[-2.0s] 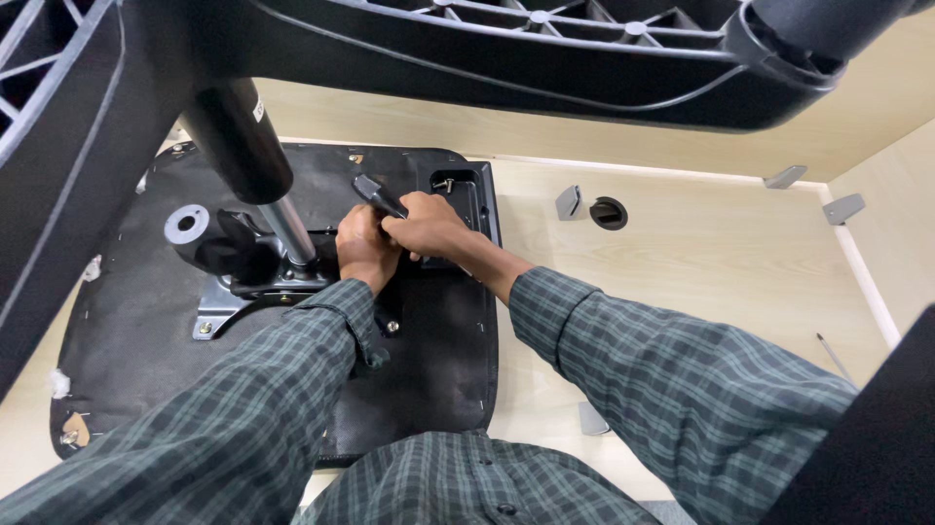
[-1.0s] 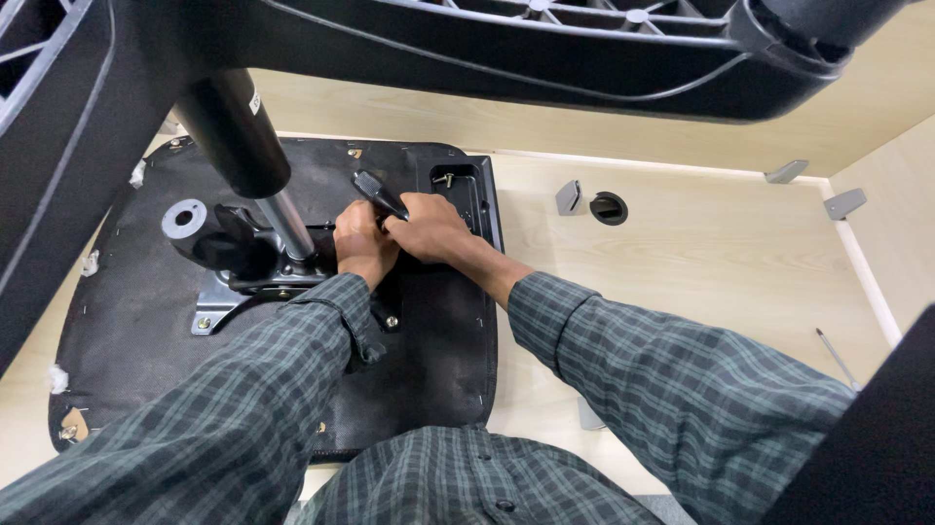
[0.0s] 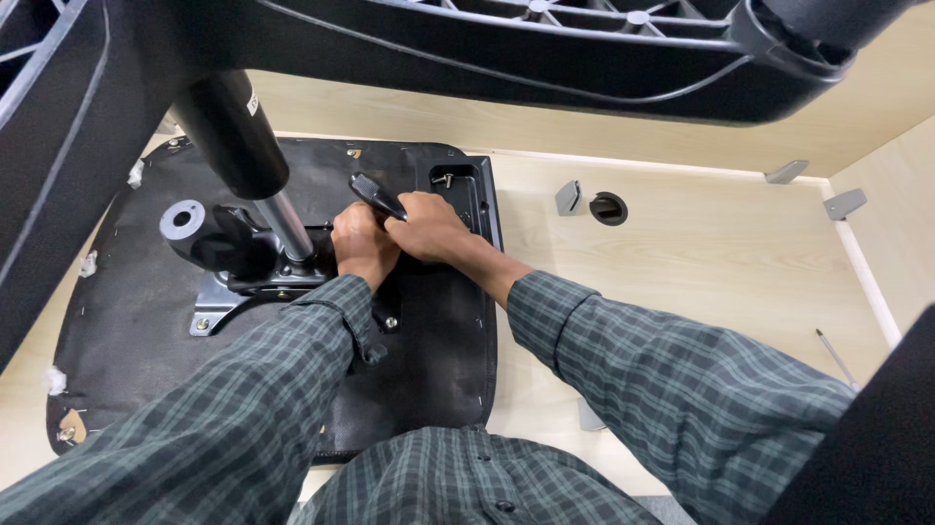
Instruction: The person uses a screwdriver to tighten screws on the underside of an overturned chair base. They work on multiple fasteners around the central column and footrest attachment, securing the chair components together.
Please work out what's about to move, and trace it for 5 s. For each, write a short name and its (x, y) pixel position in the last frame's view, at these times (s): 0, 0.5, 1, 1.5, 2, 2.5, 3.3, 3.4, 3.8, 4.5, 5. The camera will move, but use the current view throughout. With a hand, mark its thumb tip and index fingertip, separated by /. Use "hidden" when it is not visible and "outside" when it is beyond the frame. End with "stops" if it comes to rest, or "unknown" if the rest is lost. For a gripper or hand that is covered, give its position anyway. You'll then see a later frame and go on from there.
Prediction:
black-handled screwdriver: (393, 209) (393, 209) (392, 207) (392, 210) (393, 209) (408, 161) (402, 162) (400, 162) (415, 152) (398, 148) (399, 159)
right hand: (393, 222)/(403, 226) (388, 219)/(402, 215) (391, 221)/(403, 219) (391, 223)/(403, 222) (391, 223)/(401, 221) (382, 152)/(420, 188) (371, 160)/(396, 180) (370, 160)/(394, 182) (384, 146)/(400, 157) (377, 172)/(411, 173) (369, 168)/(399, 171)

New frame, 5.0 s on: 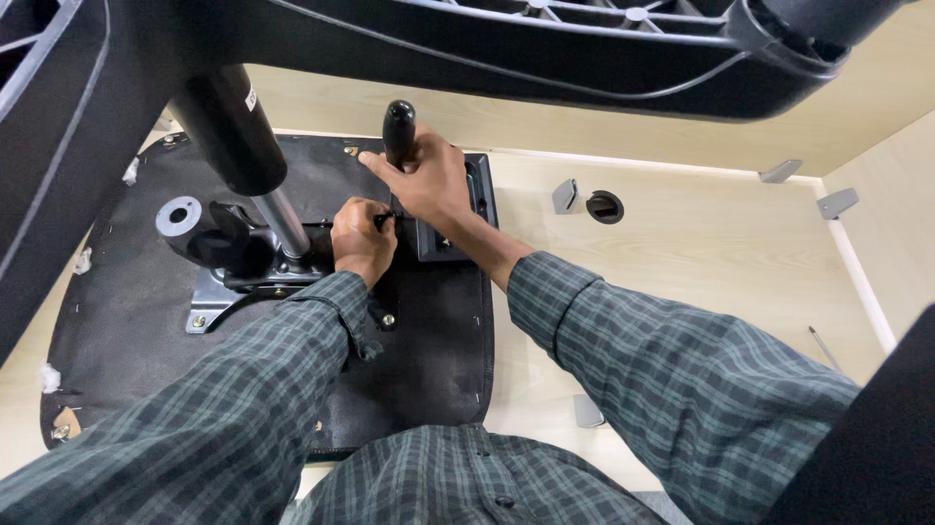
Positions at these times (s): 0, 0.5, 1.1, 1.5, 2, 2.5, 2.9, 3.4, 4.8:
black-handled screwdriver: (399, 155) (403, 144) (411, 151) (398, 146) (383, 141) (378, 136) (393, 133) (384, 133) (370, 153)
left hand: (390, 218)/(384, 213) (391, 215)/(385, 210) (394, 214)/(391, 209) (391, 213)/(389, 207) (388, 213)/(382, 206) (393, 210)/(384, 202) (391, 204)/(383, 198) (394, 209)/(382, 199) (390, 218)/(396, 190)
right hand: (370, 163)/(399, 167) (383, 156)/(403, 157) (391, 162)/(408, 161) (381, 156)/(402, 155) (368, 152)/(385, 141) (362, 148)/(377, 140) (377, 146)/(392, 142) (374, 153)/(386, 144) (362, 169)/(376, 147)

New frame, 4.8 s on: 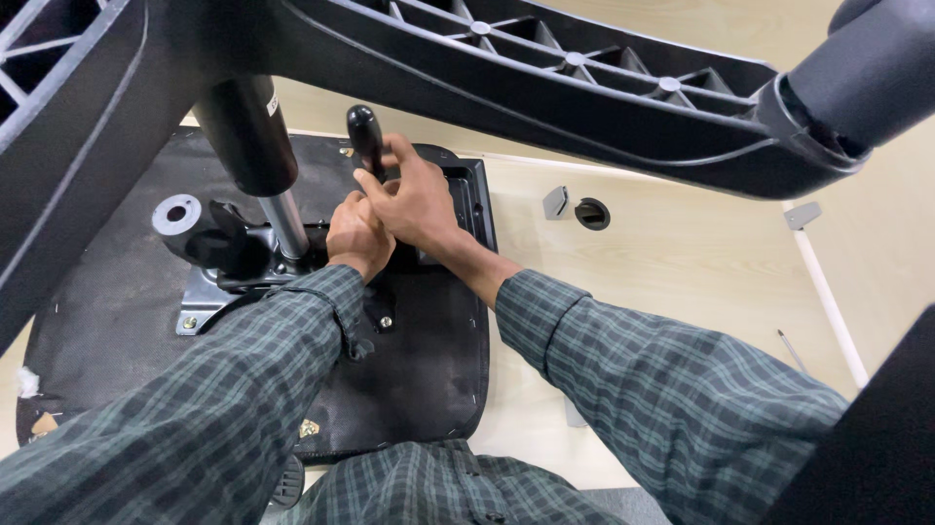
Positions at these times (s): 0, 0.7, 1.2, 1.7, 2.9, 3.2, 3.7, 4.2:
black-handled screwdriver: (371, 160) (381, 151) (415, 139) (397, 194) (395, 201) (402, 185) (399, 201) (399, 207)
left hand: (386, 223)/(393, 196) (390, 220)/(378, 218) (391, 215)/(383, 212) (390, 220)/(377, 213) (393, 222)/(381, 216) (387, 217)/(380, 210) (389, 219)/(375, 214) (393, 224)/(378, 218)
right hand: (363, 176)/(376, 154) (361, 166)/(393, 165) (400, 130)/(406, 142) (382, 203)/(402, 206) (384, 211)/(393, 225) (384, 192)/(393, 215) (383, 206)/(404, 221) (383, 212)/(396, 225)

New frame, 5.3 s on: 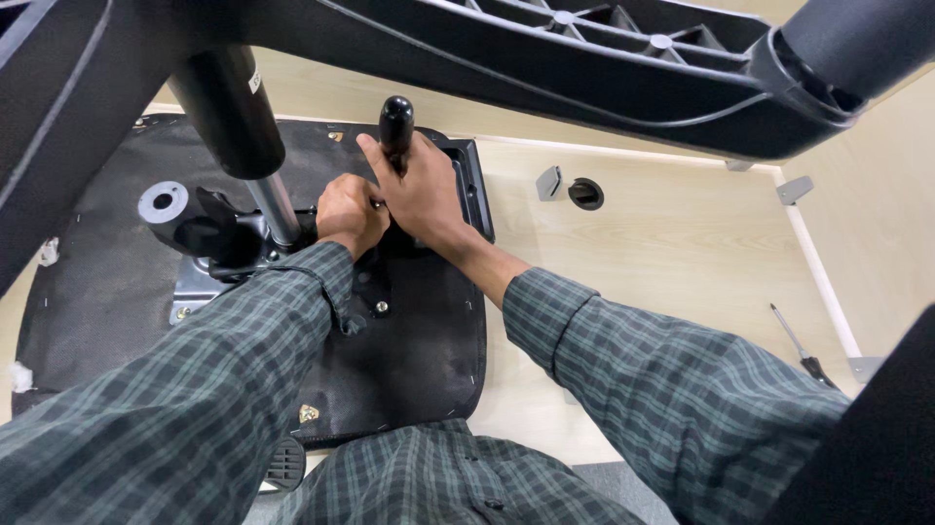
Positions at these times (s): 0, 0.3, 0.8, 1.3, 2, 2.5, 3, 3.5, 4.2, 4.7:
black-handled screwdriver: (396, 149) (397, 152) (391, 142) (382, 140) (369, 131) (424, 119) (407, 184) (414, 181) (414, 128) (388, 142)
right hand: (362, 144)/(388, 164) (366, 147)/(383, 162) (369, 148)/(379, 147) (371, 157)/(379, 124) (363, 152)/(366, 126) (411, 114)/(416, 99) (398, 197)/(405, 194) (397, 184)/(406, 184) (387, 123)/(406, 118) (362, 146)/(381, 125)

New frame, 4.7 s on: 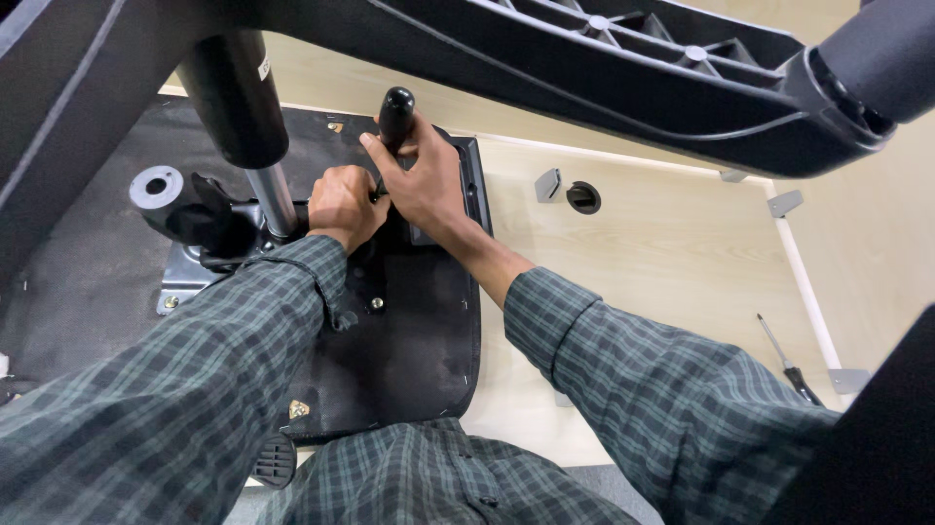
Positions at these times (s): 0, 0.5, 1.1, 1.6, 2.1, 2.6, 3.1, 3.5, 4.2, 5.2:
black-handled screwdriver: (392, 139) (386, 140) (385, 136) (382, 126) (378, 124) (377, 121) (368, 119) (372, 125) (370, 125) (369, 116)
right hand: (365, 142)/(384, 121) (359, 147)/(374, 128) (366, 143)/(379, 123) (364, 134)/(371, 119) (359, 135)/(375, 124) (359, 141)/(389, 134) (369, 145)/(376, 122) (351, 143)/(370, 125) (353, 147)/(386, 140) (357, 133)/(377, 123)

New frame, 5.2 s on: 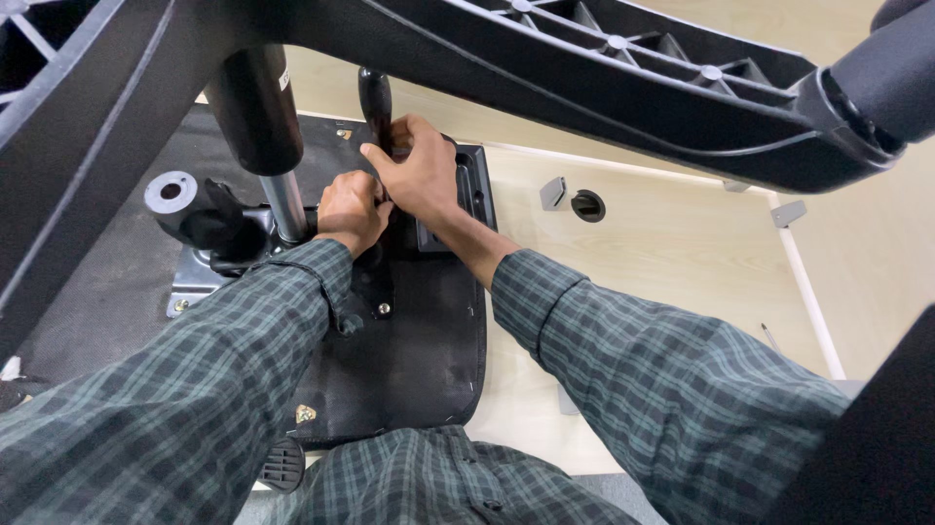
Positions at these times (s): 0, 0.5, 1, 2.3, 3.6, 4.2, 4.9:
black-handled screwdriver: (378, 128) (376, 127) (375, 130) (488, 201) (489, 204) (425, 243) (245, 267)
left hand: (389, 206)/(377, 200) (387, 204)/(374, 197) (383, 203)/(373, 198) (435, 230)/(417, 207) (422, 232)/(413, 230) (392, 298)/(390, 283) (235, 302)/(239, 283)
right hand: (367, 144)/(386, 134) (366, 146)/(379, 138) (371, 157)/(377, 142) (467, 230)/(478, 222) (464, 216)/(484, 231) (393, 244)/(413, 261) (213, 276)/(222, 278)

